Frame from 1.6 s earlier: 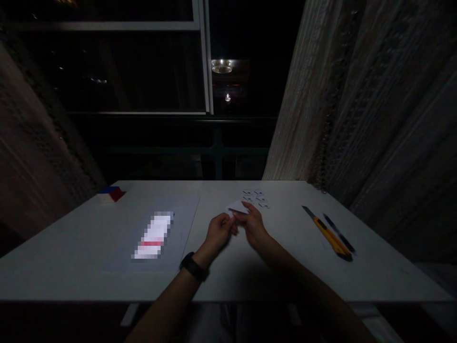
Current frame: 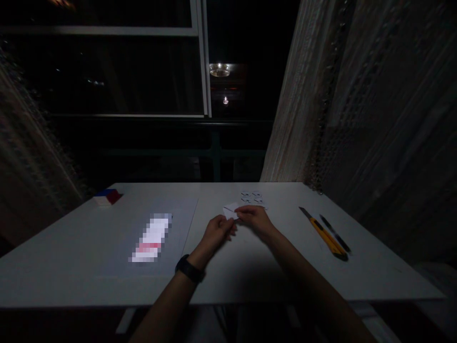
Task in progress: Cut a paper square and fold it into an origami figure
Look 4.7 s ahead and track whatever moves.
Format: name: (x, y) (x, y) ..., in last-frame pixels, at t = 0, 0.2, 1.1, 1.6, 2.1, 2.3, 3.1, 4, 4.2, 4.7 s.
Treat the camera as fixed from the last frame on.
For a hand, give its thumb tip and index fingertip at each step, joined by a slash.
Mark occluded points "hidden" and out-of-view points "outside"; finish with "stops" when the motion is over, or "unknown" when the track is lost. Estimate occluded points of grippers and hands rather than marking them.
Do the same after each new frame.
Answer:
folded white paper: (231, 212) (229, 216) (227, 230) (232, 231) (233, 230) (234, 230) (233, 231) (231, 236) stops
right hand: (238, 216)/(236, 212) (235, 222)/(233, 218) (234, 230)/(231, 224) (234, 223)/(233, 223) (232, 220)/(234, 220) (231, 221)/(235, 221) (231, 222)/(235, 218) (229, 233)/(233, 223) stops

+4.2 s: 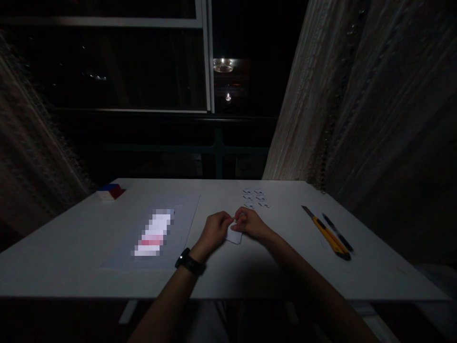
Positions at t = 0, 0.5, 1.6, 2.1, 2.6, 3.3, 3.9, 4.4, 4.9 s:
folded white paper: (233, 232) (235, 233) (236, 234) (235, 231) (237, 231) (237, 231) (231, 217) (232, 221) (232, 216)
left hand: (233, 219)/(234, 223) (235, 220)/(237, 224) (235, 223)/(234, 229) (235, 221)/(233, 228) (235, 221)/(234, 228) (234, 221)/(234, 227) (226, 209)/(225, 217) (231, 215)/(228, 218) (228, 213)/(228, 215)
right hand: (232, 229)/(237, 220) (233, 230)/(239, 221) (234, 233)/(237, 220) (234, 229)/(237, 219) (234, 229)/(236, 217) (233, 228)/(235, 216) (236, 211)/(238, 203) (235, 221)/(236, 208) (232, 230)/(229, 218)

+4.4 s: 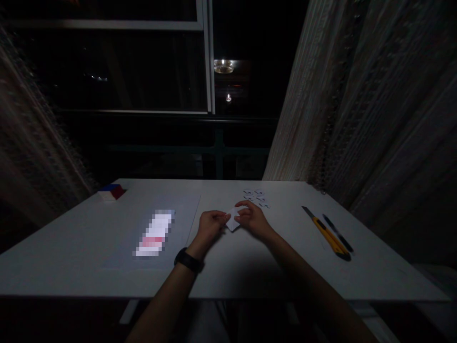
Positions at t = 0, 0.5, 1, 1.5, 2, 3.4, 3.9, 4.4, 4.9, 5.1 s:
right hand: (235, 221)/(237, 208) (233, 230)/(229, 218) (236, 222)/(234, 211) (232, 227)/(229, 219) (234, 230)/(230, 225) (231, 222)/(231, 222) (232, 222)/(234, 219) (233, 221)/(235, 216) (234, 222)/(235, 218) (232, 224)/(233, 214)

